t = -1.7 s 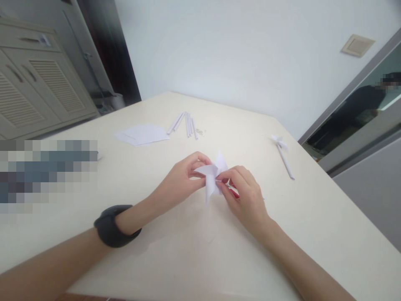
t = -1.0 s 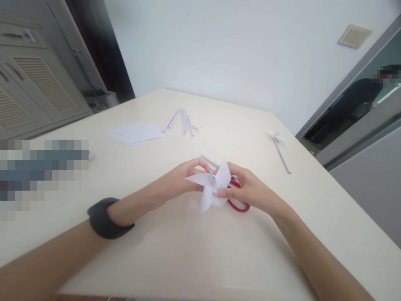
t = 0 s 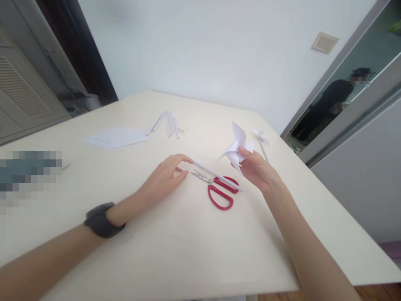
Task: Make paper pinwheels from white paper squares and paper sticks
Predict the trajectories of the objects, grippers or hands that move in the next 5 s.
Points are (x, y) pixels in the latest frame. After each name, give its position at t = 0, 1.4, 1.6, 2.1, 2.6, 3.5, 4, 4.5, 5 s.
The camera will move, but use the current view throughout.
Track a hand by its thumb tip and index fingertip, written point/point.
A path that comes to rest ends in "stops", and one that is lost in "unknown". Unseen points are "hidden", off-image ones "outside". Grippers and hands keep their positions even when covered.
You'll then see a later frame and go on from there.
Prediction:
white paper pinwheel head: (237, 149) (215, 166) (216, 161) (216, 163) (207, 170) (208, 170) (207, 175) (205, 172) (204, 167)
rolled white paper stick: (217, 176) (195, 162) (186, 172) (138, 232) (158, 230) (146, 221) (146, 219) (145, 220) (143, 224)
left hand: (188, 170)/(195, 164) (173, 154)/(176, 147) (153, 136)/(153, 133) (186, 166)/(192, 165) (187, 167)/(194, 158) (193, 174)/(196, 168) (195, 179)/(198, 170) (192, 174)/(195, 165) (194, 177)/(193, 164)
right hand: (241, 147)/(237, 148) (218, 163)/(216, 168) (217, 166)/(214, 168) (216, 165)/(210, 166) (209, 171)/(202, 171) (209, 171)/(201, 170) (208, 173)/(207, 173) (205, 174)/(207, 172) (205, 173)/(200, 168)

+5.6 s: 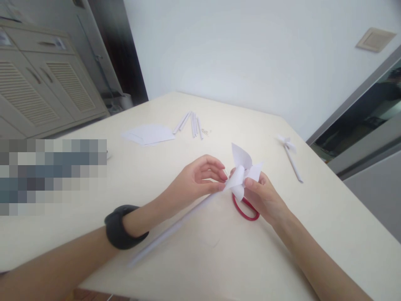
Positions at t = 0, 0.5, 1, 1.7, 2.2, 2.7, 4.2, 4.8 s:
white paper pinwheel head: (242, 172) (245, 169) (247, 169) (238, 174) (236, 179) (237, 180) (247, 174) (249, 173)
rolled white paper stick: (182, 222) (193, 215) (200, 212) (203, 225) (202, 226) (203, 227) (205, 170) (201, 164)
left hand: (228, 186)/(225, 172) (225, 178)/(227, 175) (220, 174)/(222, 178) (226, 201)/(228, 173) (223, 205)/(229, 178) (224, 205)/(230, 180) (212, 173)/(219, 175) (212, 172)/(217, 173)
right hand: (243, 178)/(240, 177) (243, 172)/(243, 175) (247, 167)/(242, 170) (243, 172)/(246, 171) (241, 175)/(249, 165) (243, 175)/(243, 178) (256, 169)/(255, 171) (260, 167)/(260, 169)

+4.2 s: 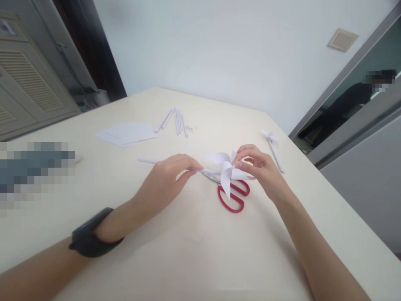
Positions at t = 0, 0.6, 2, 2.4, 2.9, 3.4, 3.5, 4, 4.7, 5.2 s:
white paper pinwheel head: (230, 169) (231, 167) (237, 170) (238, 169) (239, 168) (236, 170) (236, 170) (236, 168) (246, 168) (247, 162)
rolled white paper stick: (187, 168) (181, 162) (182, 161) (184, 162) (184, 163) (183, 163) (183, 161) (182, 161) (185, 162) (195, 165)
right hand: (238, 163)/(237, 166) (240, 161)/(240, 163) (244, 162)/(244, 165) (243, 163)/(243, 166) (240, 161)/(238, 164) (242, 162)/(243, 164) (243, 162)/(244, 165) (243, 164)/(243, 166) (245, 166)/(242, 168) (251, 163)/(246, 168)

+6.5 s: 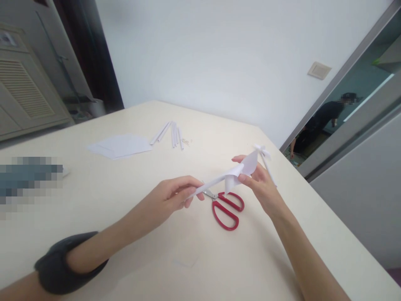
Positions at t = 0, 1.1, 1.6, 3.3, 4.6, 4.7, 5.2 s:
white paper pinwheel head: (240, 171) (236, 178) (235, 178) (256, 150) stops
rolled white paper stick: (204, 188) (201, 194) (201, 195) (270, 173) stops
left hand: (197, 187)/(204, 197) (201, 192)/(204, 205) (202, 192)/(207, 206) (180, 185)/(190, 189) (176, 181)/(186, 185) (174, 180)/(184, 182) (157, 156)/(156, 148)
right hand: (237, 175)/(234, 162) (237, 182)/(232, 177) (235, 182)/(231, 176) (251, 143)/(251, 140) (227, 193)/(218, 198) (232, 193)/(224, 197) (238, 193)/(232, 203)

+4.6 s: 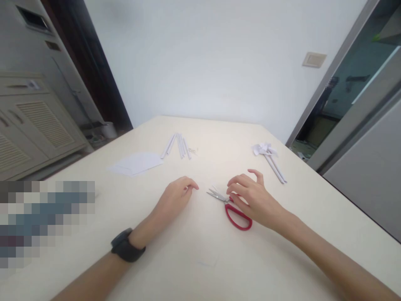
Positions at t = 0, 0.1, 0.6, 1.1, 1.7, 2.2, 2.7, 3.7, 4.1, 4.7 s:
white paper square: (140, 162) (140, 162) (140, 162) (137, 163) (152, 147) (232, 184) (241, 188) (239, 190) (237, 188) (233, 194)
left hand: (190, 188)/(199, 190) (188, 186)/(197, 187) (170, 167)/(168, 160) (155, 166)/(151, 161) (147, 146)/(146, 148) (211, 177)/(207, 185) (217, 181)/(217, 187) (226, 193)/(230, 192) (226, 193)/(233, 187) (227, 198)/(228, 187)
right hand: (237, 193)/(230, 199) (242, 192)/(235, 198) (248, 193)/(244, 202) (247, 195)/(246, 205) (245, 196)/(243, 205) (245, 188)/(242, 191) (249, 184)/(256, 195) (241, 200)/(228, 185) (237, 199)/(223, 188) (243, 195)/(231, 180)

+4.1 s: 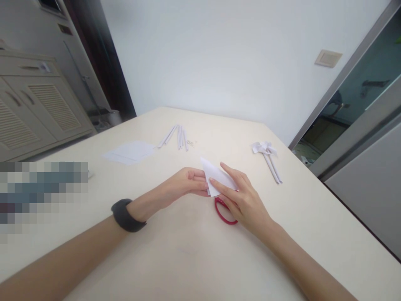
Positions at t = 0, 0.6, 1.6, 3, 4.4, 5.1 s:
white paper square: (217, 179) (204, 186) (210, 190) (220, 192) (220, 186) (222, 188)
left hand: (213, 186)/(221, 181) (213, 191)/(217, 181) (214, 195)/(219, 189) (216, 202)/(216, 204) (217, 200)/(213, 199) (214, 194)/(211, 195)
right hand: (224, 194)/(211, 182) (230, 190)/(219, 174) (225, 189)/(225, 171) (227, 192)/(226, 187) (226, 193)/(226, 186) (229, 188)/(234, 192)

